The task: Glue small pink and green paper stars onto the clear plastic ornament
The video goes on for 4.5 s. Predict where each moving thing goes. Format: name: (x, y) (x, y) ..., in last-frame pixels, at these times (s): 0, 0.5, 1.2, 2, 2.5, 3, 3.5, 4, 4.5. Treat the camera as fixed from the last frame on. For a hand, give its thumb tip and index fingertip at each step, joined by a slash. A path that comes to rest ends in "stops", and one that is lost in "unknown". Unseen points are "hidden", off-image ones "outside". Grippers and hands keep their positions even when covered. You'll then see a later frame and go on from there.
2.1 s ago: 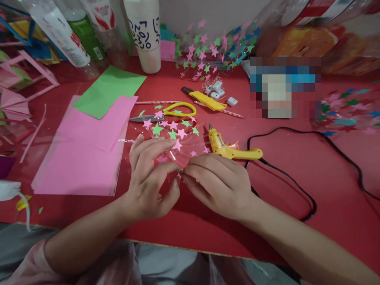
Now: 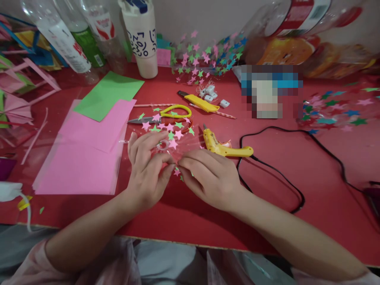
small green paper star: hidden hidden hidden hidden hidden (174, 163) (173, 160) (171, 156) (170, 151)
left hand: (170, 162)/(171, 165) (169, 162)/(171, 166) (168, 163)/(172, 166) (169, 163)/(170, 167) (169, 163)/(171, 164) (170, 163)/(171, 162) (169, 163)/(170, 165) (171, 163)/(172, 165) (158, 157)/(166, 152)

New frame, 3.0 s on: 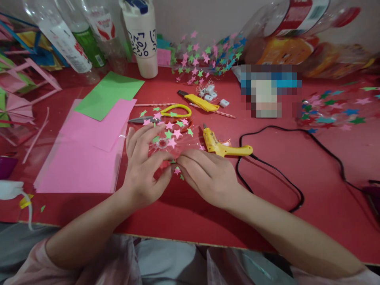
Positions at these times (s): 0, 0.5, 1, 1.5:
small green paper star: (174, 162) (173, 158) (172, 154) (170, 149)
left hand: (170, 162)/(171, 161) (170, 162)/(170, 164) (171, 162)/(172, 163) (158, 155)/(166, 150)

